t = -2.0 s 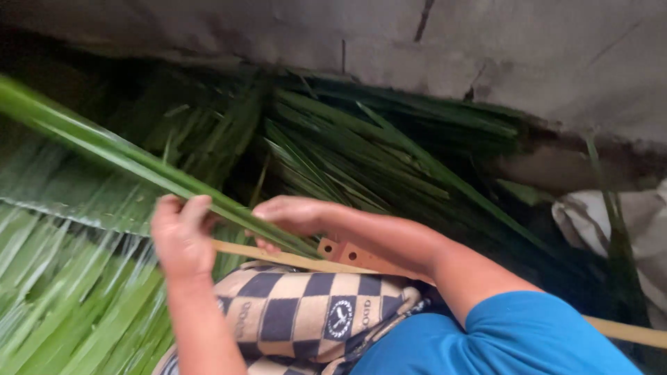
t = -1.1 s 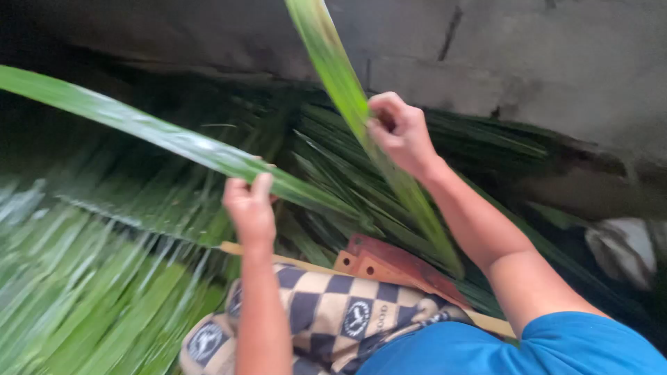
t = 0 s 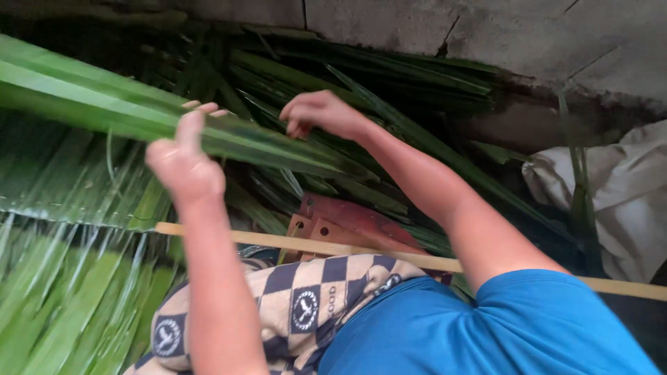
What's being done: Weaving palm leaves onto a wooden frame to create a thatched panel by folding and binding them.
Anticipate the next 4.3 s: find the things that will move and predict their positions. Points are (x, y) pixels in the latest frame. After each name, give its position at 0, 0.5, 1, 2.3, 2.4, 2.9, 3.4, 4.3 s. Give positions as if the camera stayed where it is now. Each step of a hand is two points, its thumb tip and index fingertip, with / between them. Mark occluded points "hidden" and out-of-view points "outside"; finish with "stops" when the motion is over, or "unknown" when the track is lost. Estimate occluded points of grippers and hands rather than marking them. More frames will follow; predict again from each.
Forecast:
long green palm leaves: (156, 115) (145, 175) (115, 112) (22, 297) (21, 304) (60, 274) (64, 257) (116, 211)
left hand: (204, 113)/(206, 112) (104, 176)/(97, 172) (192, 138)/(182, 123) outside/(9, 364) outside/(19, 363) (4, 330)/outside (37, 277)/(24, 257) (112, 242)/(109, 237)
right hand: (296, 121)/(291, 120) (376, 143)/(384, 136) (271, 133)/(255, 100) (84, 225)/(112, 215) (53, 269)/(82, 250) (48, 288)/(45, 256) (47, 271)/(50, 234) (88, 183)/(103, 171)

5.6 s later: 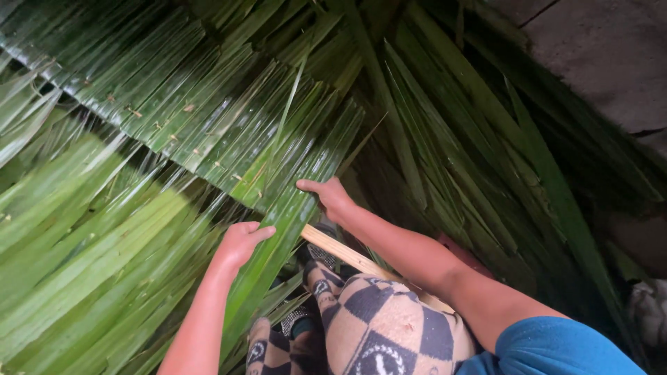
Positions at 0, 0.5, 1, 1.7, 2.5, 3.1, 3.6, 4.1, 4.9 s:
long green palm leaves: (292, 211) (286, 208) (282, 221) (287, 215) (319, 167) (318, 152) (331, 165) (323, 166) (319, 160)
left hand: (275, 229)/(257, 227) (275, 225)/(257, 222) (275, 224)/(258, 222) (271, 225)/(251, 209) (289, 209)/(283, 208) (282, 207)/(274, 209) (288, 204)/(282, 199) (281, 204)/(276, 203) (286, 219)/(298, 220)
right hand: (296, 184)/(305, 175) (295, 183)/(305, 173) (280, 199)/(294, 184) (280, 194)/(293, 182) (296, 194)/(300, 186) (393, 76)/(393, 27) (336, 239)/(331, 243) (284, 200)/(283, 190) (290, 182)/(306, 167)

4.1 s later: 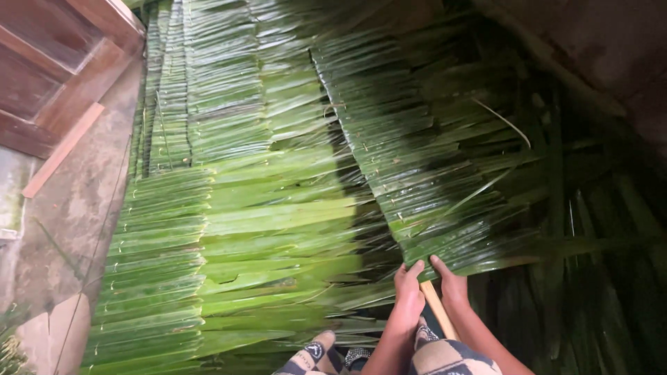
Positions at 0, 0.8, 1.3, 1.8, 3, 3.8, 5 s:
long green palm leaves: (474, 255) (470, 250) (478, 256) (481, 261) (457, 234) (463, 228) (460, 223)
thatch panel on wooden slat: (386, 146) (386, 146) (386, 146) (386, 146) (412, 155) (409, 151) (411, 149)
left hand: (422, 262)/(419, 259) (423, 273)/(429, 280) (410, 256)/(412, 259) (418, 255)/(417, 257) (414, 251)/(416, 257) (418, 232)/(415, 233) (349, 218)/(346, 223)
right hand: (433, 259)/(434, 252) (439, 251)/(454, 250) (440, 253)/(446, 260) (442, 260)/(447, 263) (439, 232)/(444, 239) (434, 228)/(437, 233) (428, 225)/(440, 224)

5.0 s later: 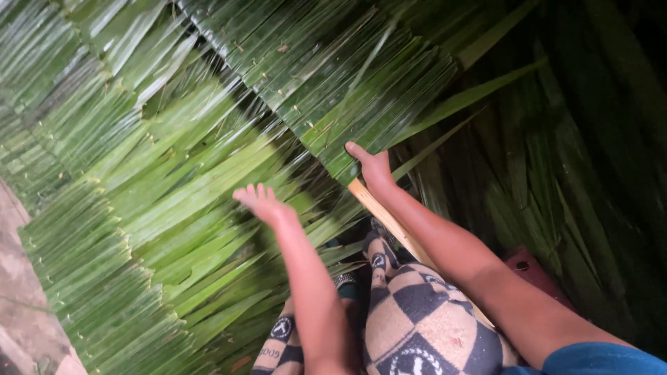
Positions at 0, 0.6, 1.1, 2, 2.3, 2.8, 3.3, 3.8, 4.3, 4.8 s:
long green palm leaves: (384, 125) (386, 127) (391, 125) (397, 120) (400, 115) (398, 125) (394, 121) stops
thatch panel on wooden slat: (287, 47) (286, 48) (286, 44) (261, 24) (259, 33) (260, 26) (285, 38) (296, 45) (296, 46) (302, 47)
left hand: (243, 186)/(253, 183) (314, 141)/(316, 149) (333, 161)/(327, 159) (334, 157)/(329, 156) (339, 157)/(333, 154) (340, 154)/(334, 149) (331, 147)/(330, 150) (324, 144)/(330, 149) (300, 138)/(315, 147) (314, 124)/(318, 137)
right hand: (344, 146)/(362, 134) (346, 149)/(364, 136) (410, 138)/(406, 141) (441, 98)/(445, 91) (435, 82)/(432, 85) (348, 154)/(359, 157) (351, 143)/(365, 136) (350, 142)/(363, 135) (348, 142)/(364, 132) (348, 139)/(364, 129)

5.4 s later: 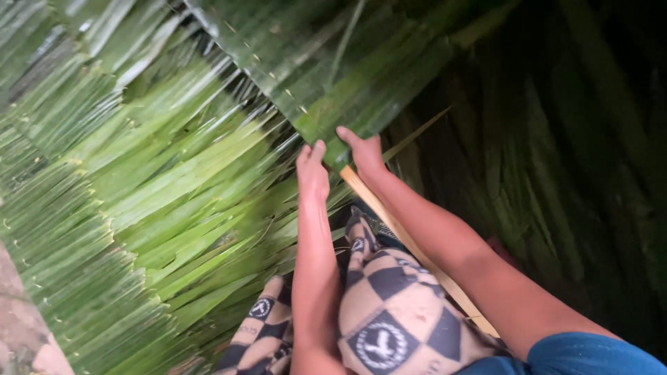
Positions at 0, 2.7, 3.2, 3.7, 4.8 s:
long green palm leaves: (377, 104) (373, 125) (382, 125) (383, 126) (387, 124)
thin binding strip: (342, 47) (109, 87) (134, 88) (268, 135) (270, 56)
thatch panel on wooden slat: (292, 42) (265, 47) (279, 60) (280, 59) (276, 47)
left hand: (326, 138)/(317, 139) (237, 169)/(239, 169) (319, 163)/(318, 163) (325, 163)/(328, 161) (327, 162)/(325, 160)
right hand: (334, 132)/(353, 121) (332, 153)/(346, 144) (336, 154)/(350, 144) (339, 155)/(349, 147) (341, 158)/(355, 152)

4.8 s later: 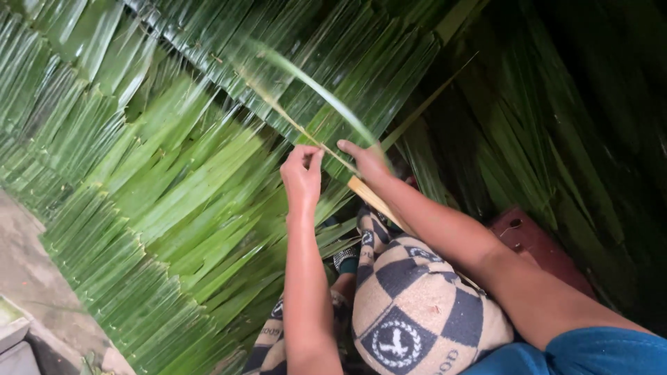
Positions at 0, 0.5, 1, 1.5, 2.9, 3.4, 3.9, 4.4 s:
long green palm leaves: (384, 104) (381, 107) (381, 105) (376, 116) (375, 103) (370, 107) (375, 102) (376, 102)
thin binding strip: (250, 50) (263, 37) (205, 28) outside (310, 2) (300, 11) (287, 25) outside
thatch panel on wooden slat: (255, 40) (259, 52) (255, 42) (215, 35) (264, 54) stops
left hand: (323, 154)/(321, 152) (328, 151)/(327, 151) (327, 152)/(326, 155) (333, 165)/(330, 158) (337, 150)/(343, 144) (337, 151)/(342, 145) (334, 149)/(339, 143) (334, 154)/(338, 149)
right hand: (340, 147)/(354, 137) (338, 144)/(349, 133) (335, 144)/(347, 132) (330, 143)/(343, 130) (337, 137)/(344, 123) stops

